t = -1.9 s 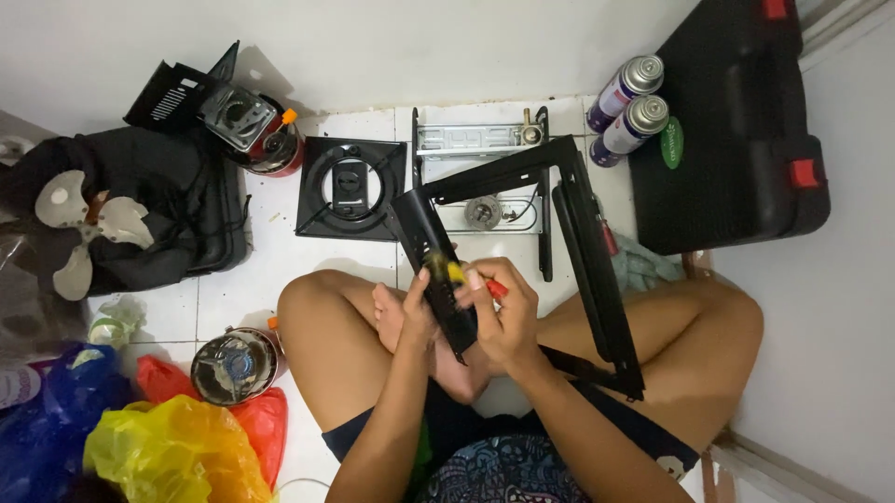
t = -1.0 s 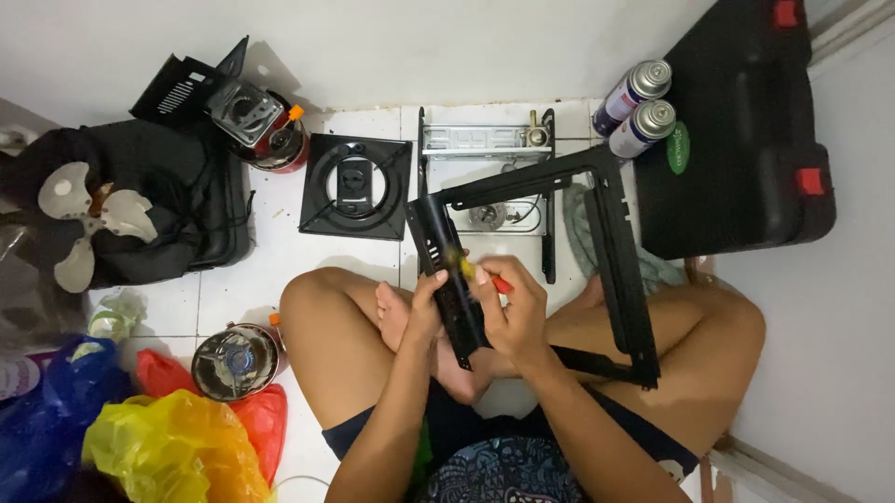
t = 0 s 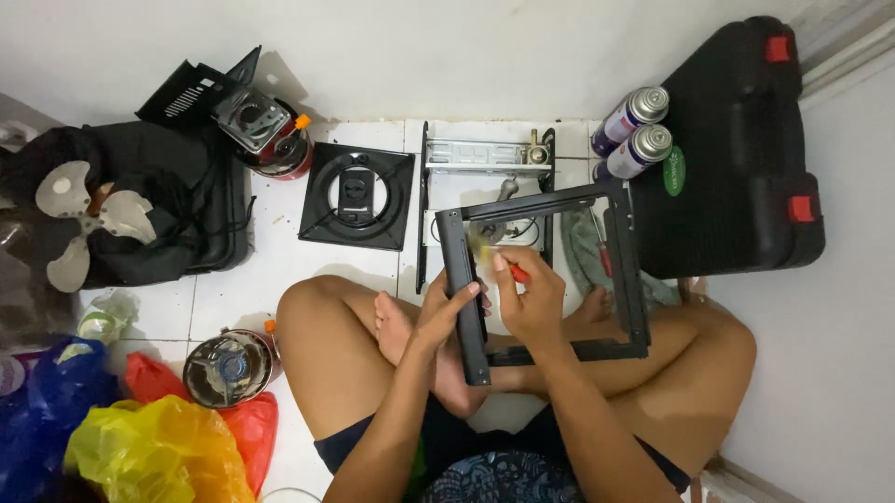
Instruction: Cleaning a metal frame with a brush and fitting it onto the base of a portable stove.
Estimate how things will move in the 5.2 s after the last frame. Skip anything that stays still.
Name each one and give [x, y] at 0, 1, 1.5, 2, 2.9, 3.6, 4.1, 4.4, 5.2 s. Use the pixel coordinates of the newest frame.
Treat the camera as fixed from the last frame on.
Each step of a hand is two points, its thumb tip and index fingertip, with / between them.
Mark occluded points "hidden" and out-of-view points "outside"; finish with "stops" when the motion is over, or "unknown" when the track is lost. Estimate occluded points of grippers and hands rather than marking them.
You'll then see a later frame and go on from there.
black metal stove frame: [544, 279] [486, 218] [496, 222] [518, 242] [524, 243] [527, 244] [523, 242] [516, 237] [473, 222]
yellow brush with red tip: [501, 263] [574, 281] [643, 263] [643, 214] [557, 215] [573, 207] [633, 218] [663, 313] [541, 370]
left hand: [480, 282]/[473, 279] [436, 255]/[437, 260] [445, 261]/[449, 264] [469, 270]/[466, 266] [467, 274]/[466, 268] [471, 276]/[465, 264] [471, 273]/[465, 264] [465, 275]/[459, 262] [423, 282]/[423, 260]
right hand: [501, 254]/[493, 263] [588, 281]/[572, 290] [669, 252]/[654, 264] [664, 220]/[653, 219] [568, 235]/[556, 219] [556, 250]/[538, 249] [617, 250]/[604, 251] [663, 341]/[656, 326] [562, 404]/[550, 397]

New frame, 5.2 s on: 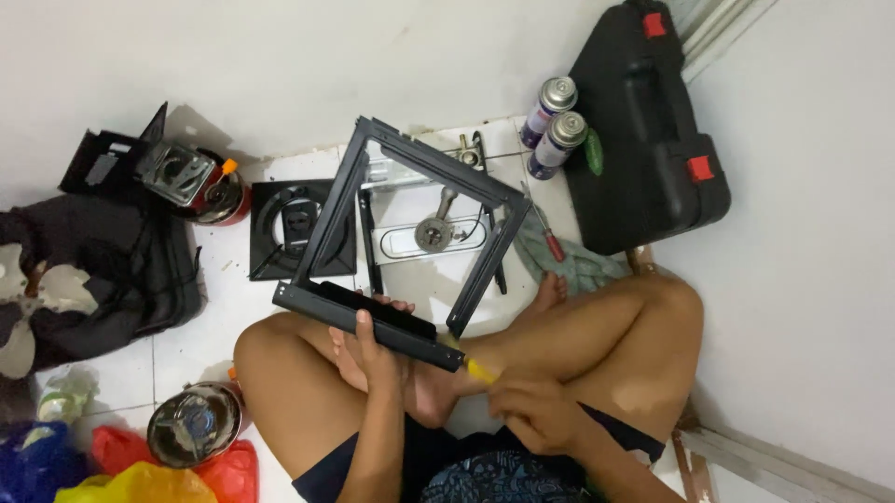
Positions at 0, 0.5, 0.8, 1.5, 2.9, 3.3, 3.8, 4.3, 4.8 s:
black metal stove frame: [403, 247] [405, 240] [413, 240] [445, 267] [464, 317] [453, 314] [405, 258] [400, 242] [460, 276]
yellow brush with red tip: [489, 377] [489, 365] [498, 350] [557, 281] [477, 296] [569, 261] [540, 324] [516, 339] [500, 281]
left hand: [361, 314]/[362, 292] [357, 318]/[355, 294] [356, 322]/[354, 293] [379, 333]/[375, 295] [426, 374]/[414, 344] [406, 377]/[393, 342] [365, 334]/[348, 297] [352, 324]/[341, 288] [395, 325]/[395, 297]
right hand: [514, 407]/[500, 403] [522, 390]/[507, 389] [532, 385]/[517, 374] [589, 317]/[592, 304] [500, 334]/[502, 310] [577, 293]/[579, 283] [557, 352]/[556, 333] [550, 349]/[545, 330] [526, 318]/[527, 300]

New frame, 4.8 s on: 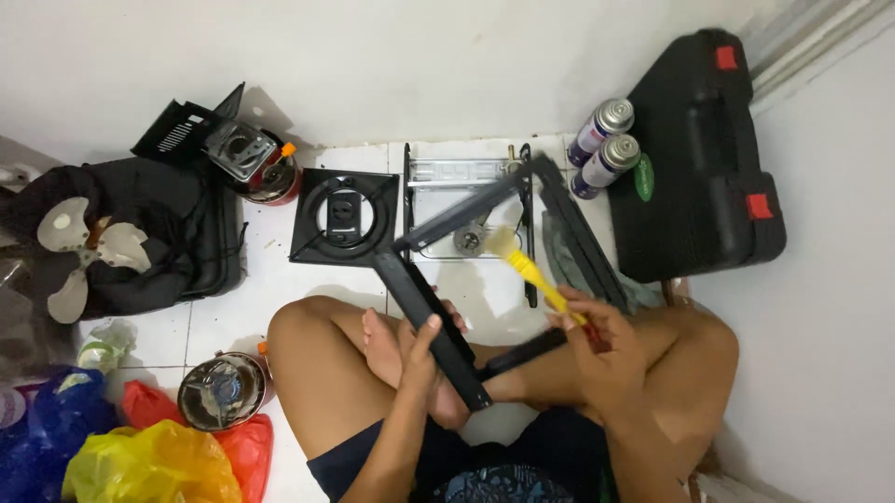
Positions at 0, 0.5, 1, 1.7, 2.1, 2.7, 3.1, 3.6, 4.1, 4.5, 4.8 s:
black metal stove frame: [503, 279] [522, 309] [523, 310] [530, 314] [515, 305] [524, 297] [561, 331] [545, 318] [546, 317] [548, 313] [566, 331]
yellow brush with red tip: [547, 289] [502, 319] [505, 303] [490, 316] [561, 289] [489, 321] [514, 339] [508, 336] [513, 357] [524, 336] [537, 309]
left hand: [436, 319]/[436, 292] [469, 343]/[467, 320] [471, 346]/[464, 312] [477, 358]/[468, 316] [468, 360]/[455, 311] [444, 344]/[451, 316] [462, 349]/[473, 311] [458, 334]/[467, 299] [468, 337]/[473, 298] [470, 336]/[474, 293] [491, 351]/[491, 311]
right hand: [568, 328]/[572, 311] [525, 338]/[516, 307] [526, 331]/[527, 310] [531, 347]/[523, 319] [578, 341]/[580, 320] [514, 361]/[509, 335] [525, 329]/[520, 329] [529, 335]/[517, 324] [506, 361]/[500, 352] [527, 341]/[516, 330] [540, 327]/[534, 314]

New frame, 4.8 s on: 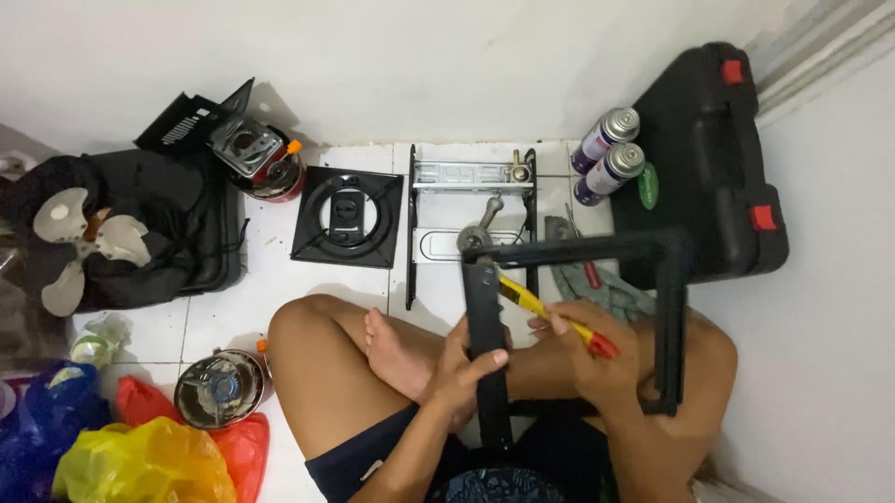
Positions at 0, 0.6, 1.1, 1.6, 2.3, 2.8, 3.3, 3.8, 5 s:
black metal stove frame: [576, 335] [555, 323] [574, 336] [558, 322] [492, 249] [461, 244] [517, 302] [522, 299] [397, 348]
yellow brush with red tip: [550, 313] [519, 369] [520, 341] [526, 317] [515, 359] [614, 283] [599, 253] [578, 272] [516, 413]
left hand: [500, 353]/[500, 313] [466, 340]/[479, 302] [466, 334]/[487, 305] [477, 327]/[479, 310] [425, 286]/[432, 270] [407, 284]/[404, 273] [469, 331]/[463, 305] [475, 334]/[464, 302] [480, 318]/[486, 289]
right hand: [552, 331]/[546, 318] [518, 380]/[503, 360] [526, 336]/[515, 328] [528, 314]/[520, 313] [515, 361]/[512, 350] [610, 291]/[616, 278] [591, 276]/[598, 249] [567, 302]/[570, 275] [523, 431]/[509, 417]

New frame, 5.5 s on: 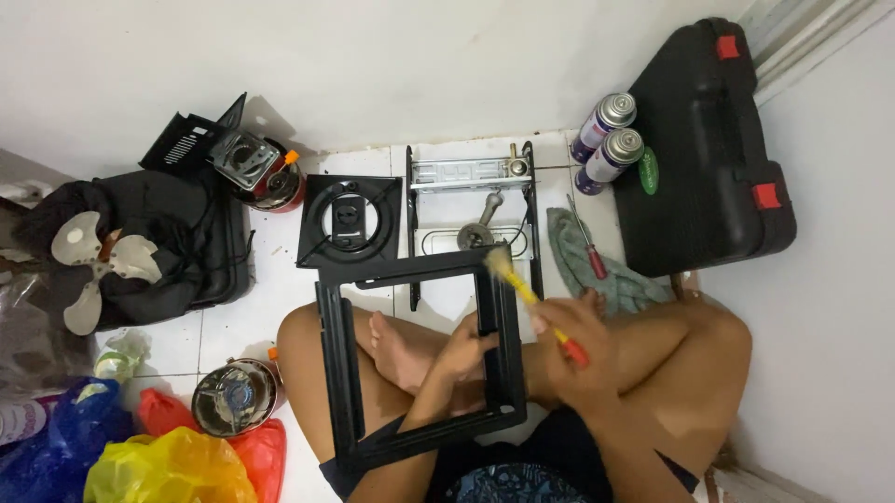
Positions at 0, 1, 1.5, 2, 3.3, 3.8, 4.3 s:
black metal stove frame: [422, 358] [437, 373] [443, 361] [452, 305] [435, 306] [421, 317] [417, 314]
yellow brush with red tip: [537, 306] [525, 302] [422, 346] [444, 384] [411, 342] [545, 359] [547, 332]
left hand: [500, 338]/[504, 322] [501, 330]/[501, 314] [499, 319]/[495, 299] [513, 298]/[513, 295] [415, 310]/[438, 302] [490, 285]/[487, 272] [496, 289]/[499, 283]
right hand: [533, 323]/[528, 309] [515, 328]/[511, 311] [441, 372]/[424, 348] [440, 373]/[434, 375] [407, 337]/[416, 356] [546, 354]/[551, 362] [545, 316]/[545, 330]

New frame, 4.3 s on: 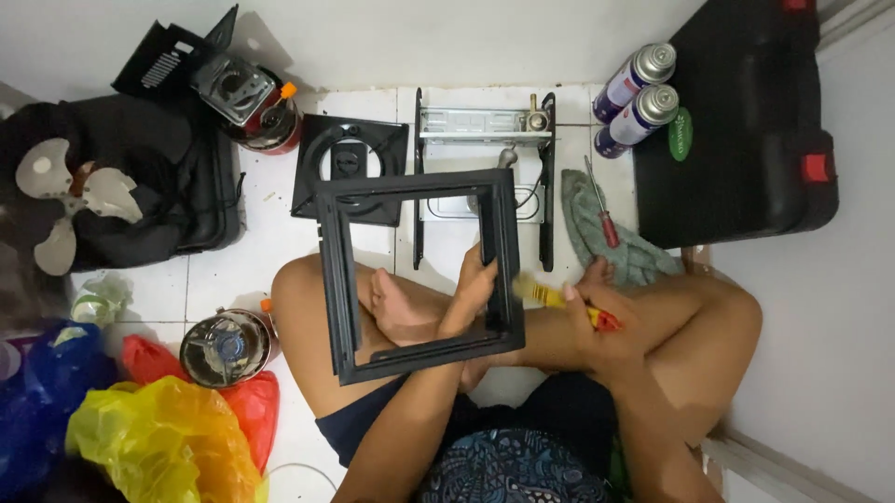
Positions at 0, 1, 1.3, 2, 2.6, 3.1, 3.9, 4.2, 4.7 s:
black metal stove frame: [421, 275] [441, 255] [436, 258] [459, 265] [479, 258] [511, 263] [571, 275] [564, 283] [585, 289]
yellow brush with red tip: [568, 303] [592, 283] [586, 260] [552, 263] [546, 299] [544, 243] [540, 309] [555, 250] [541, 283]
left hand: [506, 253]/[508, 246] [525, 269]/[523, 260] [523, 264]/[521, 258] [499, 248]/[502, 233] [495, 261]/[493, 227] [508, 263]/[505, 222] [513, 269]/[507, 229] [499, 240]/[513, 233] [515, 235]/[512, 233]
right hand: [567, 286]/[565, 301] [604, 284]/[639, 286] [582, 275]/[580, 264] [540, 262]/[548, 259] [542, 286]/[542, 293] [535, 249]/[536, 242] [529, 296]/[533, 306] [544, 253]/[544, 245] [535, 274]/[537, 267]

